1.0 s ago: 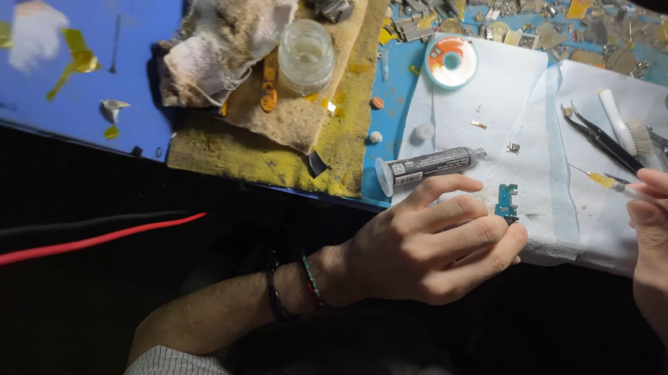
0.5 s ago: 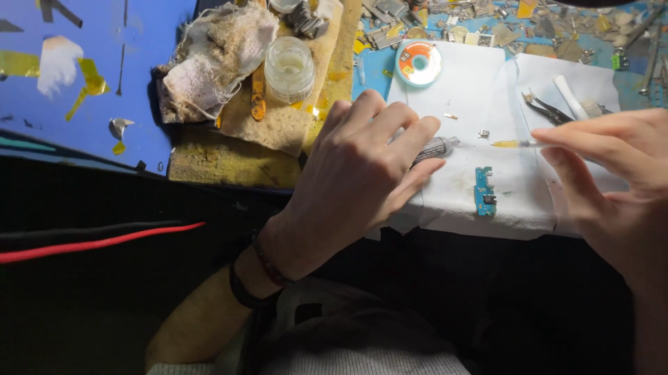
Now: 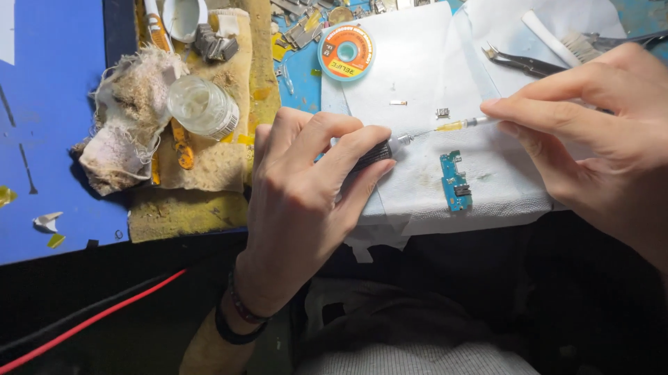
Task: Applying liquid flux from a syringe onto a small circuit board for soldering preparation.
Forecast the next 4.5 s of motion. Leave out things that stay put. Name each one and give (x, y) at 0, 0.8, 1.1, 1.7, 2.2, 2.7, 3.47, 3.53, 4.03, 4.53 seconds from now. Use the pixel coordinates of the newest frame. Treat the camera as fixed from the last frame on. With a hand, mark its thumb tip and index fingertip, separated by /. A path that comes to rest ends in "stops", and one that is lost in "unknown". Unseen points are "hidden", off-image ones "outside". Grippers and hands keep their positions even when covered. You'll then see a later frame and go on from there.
thin syringe applicator with yellow needle hub: (472, 122) (473, 128) (478, 123) (473, 127) (485, 119) (531, 138) (548, 156) (547, 156) (548, 155) (555, 155)
thick gray paste syringe with black label: (371, 155) (376, 152) (376, 152) (377, 151) (373, 148) (343, 152) stops
left hand: (392, 154)/(383, 136) (395, 148)/(392, 131) (395, 149)/(391, 128) (397, 148)/(392, 128) (395, 143)/(387, 126) (436, 214)/(427, 193) (403, 207)/(416, 198) (403, 207)/(414, 199) (400, 203)/(409, 198) (396, 200)/(407, 197)
right hand: (504, 109)/(490, 102) (505, 116)/(487, 107) (512, 114)/(495, 106) (505, 113)/(487, 106) (518, 110)/(504, 102) (569, 124)/(548, 123) (582, 138)/(560, 147) (587, 138)/(562, 147) (586, 141)/(560, 144) (598, 143)/(574, 145)

